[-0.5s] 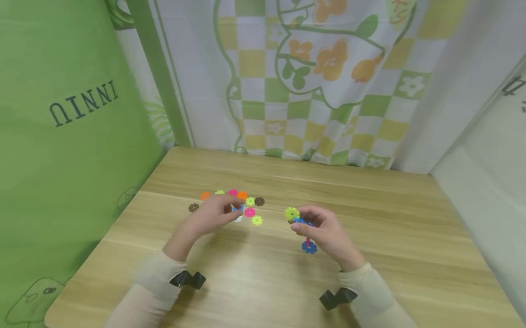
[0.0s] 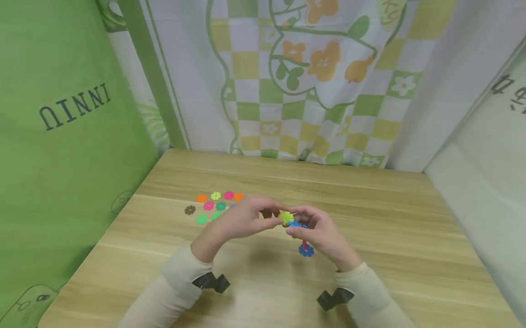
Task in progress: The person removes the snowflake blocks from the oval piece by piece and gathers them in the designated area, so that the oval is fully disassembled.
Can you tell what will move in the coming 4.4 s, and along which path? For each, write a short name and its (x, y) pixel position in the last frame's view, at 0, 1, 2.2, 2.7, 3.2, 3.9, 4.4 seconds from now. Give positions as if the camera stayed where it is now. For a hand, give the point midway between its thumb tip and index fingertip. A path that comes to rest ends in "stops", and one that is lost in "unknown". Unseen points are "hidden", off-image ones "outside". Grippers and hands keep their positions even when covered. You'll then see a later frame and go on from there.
yellow-green snowflake block: (286, 218) (274, 221) (240, 204) (213, 224) (210, 228) stops
left hand: (288, 217) (284, 223) (252, 204) (224, 221) (223, 220) (263, 214) (282, 224)

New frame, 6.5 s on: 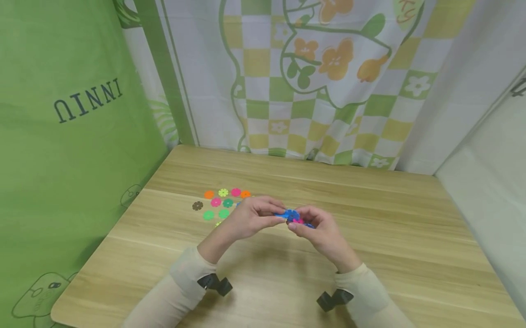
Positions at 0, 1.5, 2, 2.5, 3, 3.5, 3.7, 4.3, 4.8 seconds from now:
blue snowflake block: (283, 215) (281, 213) (263, 216) (249, 218) (242, 224) hidden hidden hidden hidden
left hand: (288, 217) (290, 215) (278, 208) (260, 218) (250, 230) (269, 221) (284, 217) (299, 223) (292, 223)

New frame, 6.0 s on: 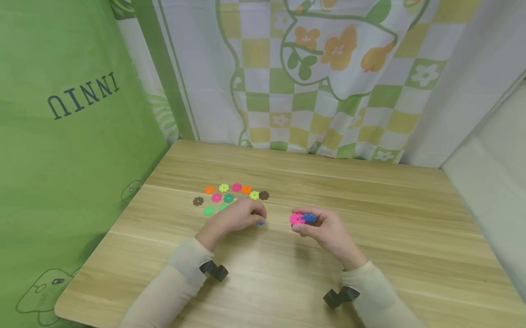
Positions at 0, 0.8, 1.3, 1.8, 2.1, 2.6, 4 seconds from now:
pink snowflake block: (297, 219) (295, 220) (293, 222) (289, 218) (288, 218) (288, 217) (269, 222)
left hand: (269, 219) (278, 214) (293, 221) (290, 220) (296, 222) (297, 221) (279, 222)

